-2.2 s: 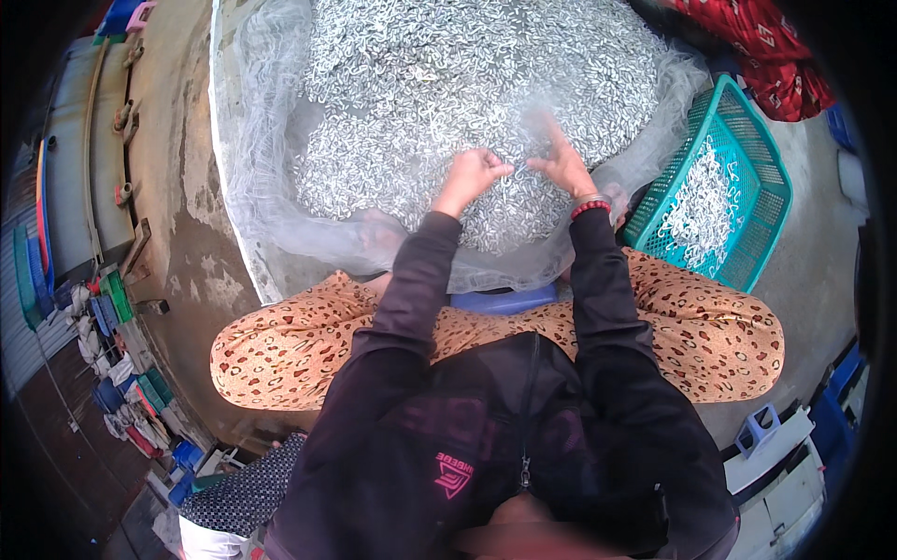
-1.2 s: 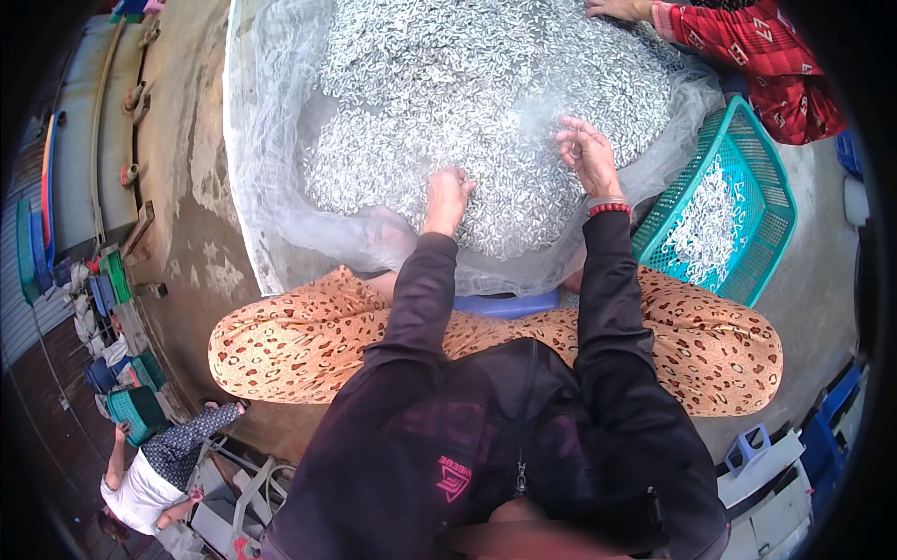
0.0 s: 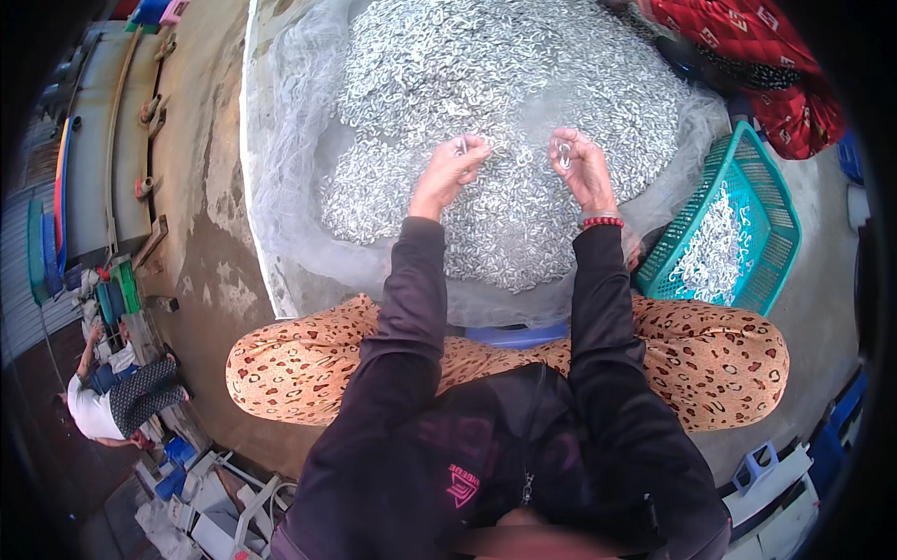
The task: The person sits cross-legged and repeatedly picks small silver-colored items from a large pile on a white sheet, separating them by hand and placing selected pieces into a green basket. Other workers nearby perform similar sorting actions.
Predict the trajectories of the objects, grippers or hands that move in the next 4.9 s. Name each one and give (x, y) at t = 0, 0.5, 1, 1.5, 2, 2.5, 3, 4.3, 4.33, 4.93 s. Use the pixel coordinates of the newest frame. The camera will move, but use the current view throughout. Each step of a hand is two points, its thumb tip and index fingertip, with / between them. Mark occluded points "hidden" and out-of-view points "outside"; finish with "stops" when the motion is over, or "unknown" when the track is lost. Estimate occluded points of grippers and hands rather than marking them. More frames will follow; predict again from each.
handful of small silver hooks: (563, 154) (555, 158) (545, 162) (531, 161) (518, 159) (518, 156) (547, 139) (547, 158) (549, 156) (545, 147)
left hand: (489, 152)/(485, 150) (392, 131)/(407, 149) (476, 165)/(462, 167) (471, 160)/(465, 160) (484, 145)/(476, 142) (480, 153)/(471, 144) (473, 167)/(464, 160) (419, 169)/(431, 157) (422, 165)/(434, 151) (463, 157)/(457, 156)
right hand: (567, 147)/(555, 132) (513, 167)/(520, 159) (549, 141)/(541, 141) (496, 157)/(493, 164) (503, 148)/(496, 150) (499, 153)/(490, 152) (527, 135)/(513, 135) (543, 143)/(540, 142) (547, 143)/(544, 140) (499, 153)/(501, 147)

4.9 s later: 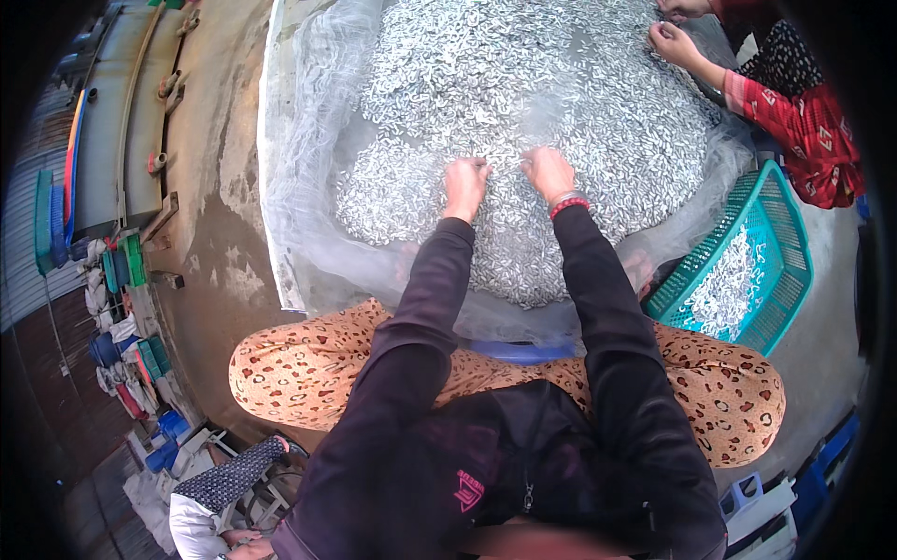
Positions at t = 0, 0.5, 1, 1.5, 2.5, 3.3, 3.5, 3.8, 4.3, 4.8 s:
handful of small silver hooks: (575, 167) (573, 159) (644, 176) (550, 173) hidden hidden hidden hidden hidden hidden
left hand: (487, 164)/(480, 161) (451, 147)/(460, 136) (497, 159)/(487, 152) (550, 182)/(556, 156) (478, 166)/(476, 158) (500, 136)/(509, 147) (512, 149)/(516, 154) (534, 188)/(524, 187) (487, 152)/(504, 149) (528, 179)/(516, 171)
right hand: (524, 163)/(526, 156) (579, 143)/(566, 136) (671, 167)/(654, 127) (585, 160)/(549, 149) (585, 149)/(595, 114) (578, 146)/(587, 129) (547, 135)/(557, 110) (534, 167)/(527, 155) (575, 192)/(551, 163) (584, 181)/(574, 167)

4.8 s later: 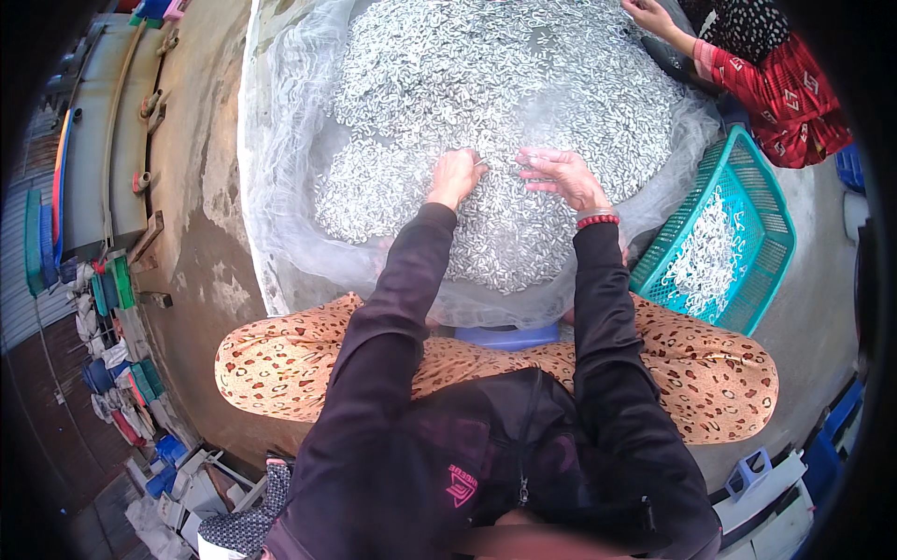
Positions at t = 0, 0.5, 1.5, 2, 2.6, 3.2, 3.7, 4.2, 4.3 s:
handful of small silver hooks: hidden (568, 142) (558, 157) hidden hidden hidden hidden (571, 169) (577, 166)
left hand: (485, 169)/(473, 163) (464, 132)/(467, 140) (433, 101)/(438, 102) (480, 139)/(468, 136) (492, 183)/(478, 184) (485, 170)/(485, 171) (481, 177)/(480, 169) (450, 142)/(462, 149) (454, 144)/(464, 151)
right hand: (535, 159)/(525, 148) (573, 140)/(561, 128) (574, 126)/(552, 112) (490, 132)/(499, 119) (529, 178)/(533, 182) (523, 165)/(531, 152) (531, 163)/(537, 156) (554, 146)/(551, 145) (574, 140)/(570, 137)

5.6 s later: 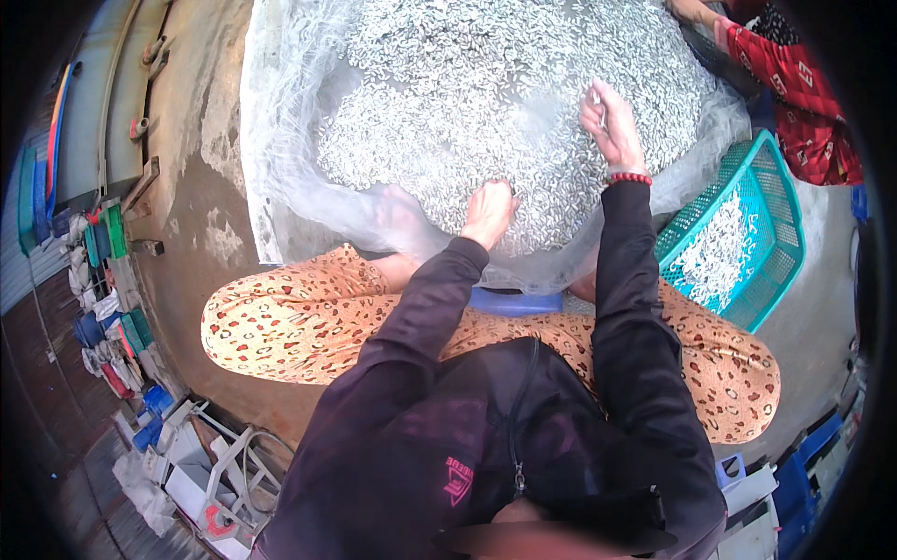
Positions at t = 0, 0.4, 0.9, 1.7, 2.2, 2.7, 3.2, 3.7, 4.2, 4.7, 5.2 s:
green plastic basket: (732, 238) (732, 238) (732, 238) (732, 238) (732, 238) (732, 238) (732, 238) (732, 238) (732, 238) (730, 244) (738, 311)
handful of small silver hooks: (600, 112) (608, 108) (618, 102) (609, 115) (634, 131) (602, 122) (591, 119) hidden hidden hidden hidden
left hand: (514, 199)/(503, 195) (495, 160)/(486, 157) (494, 86)/(492, 95) (502, 112)/(495, 98) (517, 124)/(512, 116) (491, 120)/(473, 109) (538, 63)/(531, 51) (484, 123)/(482, 108) (586, 100)/(592, 89) (666, 280)/(662, 245) (679, 276)/(708, 254)
right hand: (591, 83)/(590, 91) (587, 89)/(579, 90) (628, 80)/(616, 80) (634, 104)/(602, 75) (653, 105)/(649, 95) (622, 106)/(597, 83) (614, 101)/(593, 89) (740, 252)/(759, 275) (829, 321)/(835, 316) (720, 330)/(733, 325) (692, 399)/(712, 392)

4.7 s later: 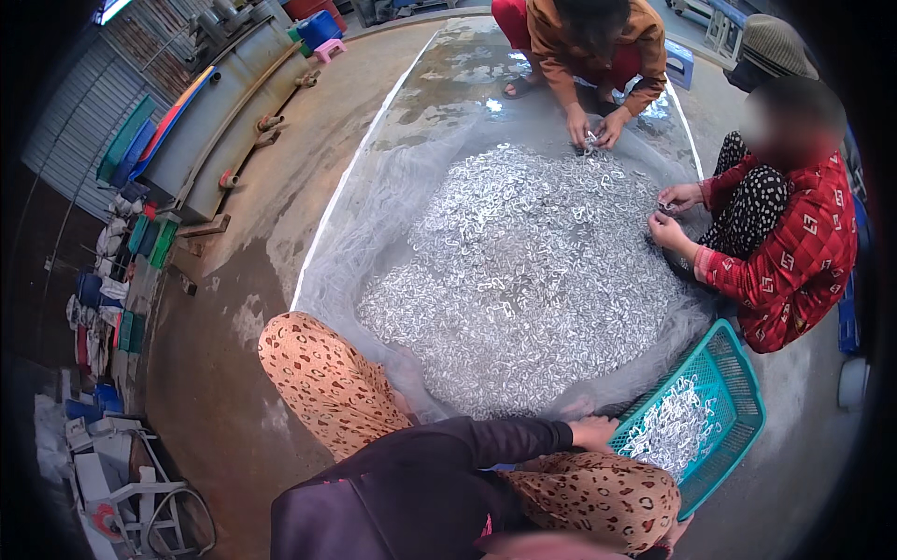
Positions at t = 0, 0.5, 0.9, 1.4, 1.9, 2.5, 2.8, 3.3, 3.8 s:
green plastic basket: (690, 420) (687, 472) (767, 379) (286, 162) (357, 115) (415, 152) stops
left hand: (611, 451)/(613, 422) (618, 441)/(649, 421) (641, 307)/(674, 285) (226, 178)/(221, 176) (353, 145)/(346, 142) (459, 168)/(464, 169) (471, 305)/(476, 305) (488, 348)/(504, 338) (483, 344)/(494, 331)
right hand: (680, 503)/(695, 498) outside/(662, 556) outside outside (558, 224)/(553, 202) (623, 316)/(618, 304) (591, 328)/(588, 303) (526, 352)/(518, 333) (532, 344)/(525, 327)

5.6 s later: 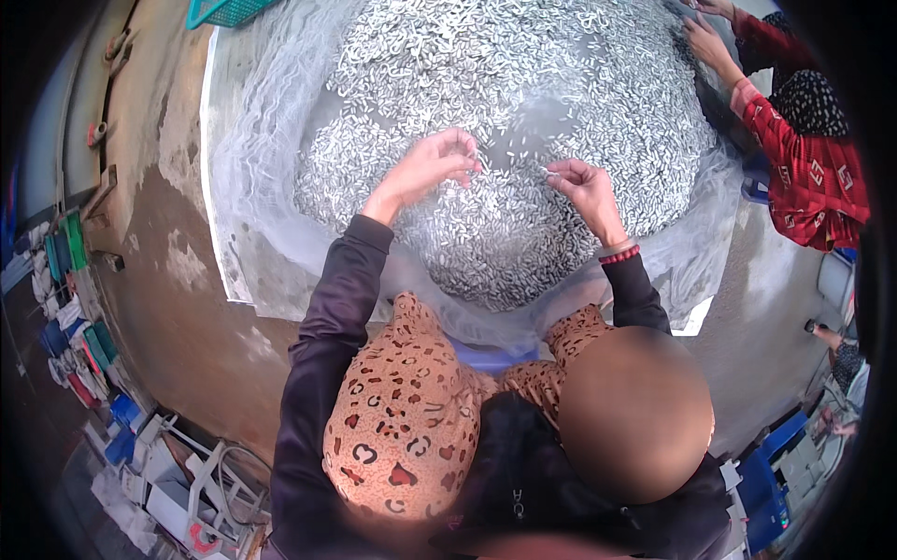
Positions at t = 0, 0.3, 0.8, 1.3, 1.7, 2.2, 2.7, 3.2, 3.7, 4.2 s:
handful of small silver hooks: (548, 171) (548, 175) (586, 187) (577, 224) (616, 202) (599, 214) (607, 217) hidden hidden hidden
left hand: (469, 160)/(472, 156) (477, 158)/(483, 148) (477, 161)/(473, 152) (580, 225)/(587, 206) (529, 226)/(540, 207) (440, 184)/(454, 156) (422, 181)/(440, 176) (484, 186)/(494, 178) (473, 192)/(479, 185) (490, 186)/(485, 173)
right hand: (557, 178)/(552, 160) (565, 185)/(548, 159) (593, 188)/(582, 179) (580, 183)/(557, 178) (637, 183)/(615, 172) (608, 189)/(592, 186) (607, 195)/(595, 194) (537, 193)/(532, 190) (534, 200)/(532, 197) (546, 171)/(551, 149)

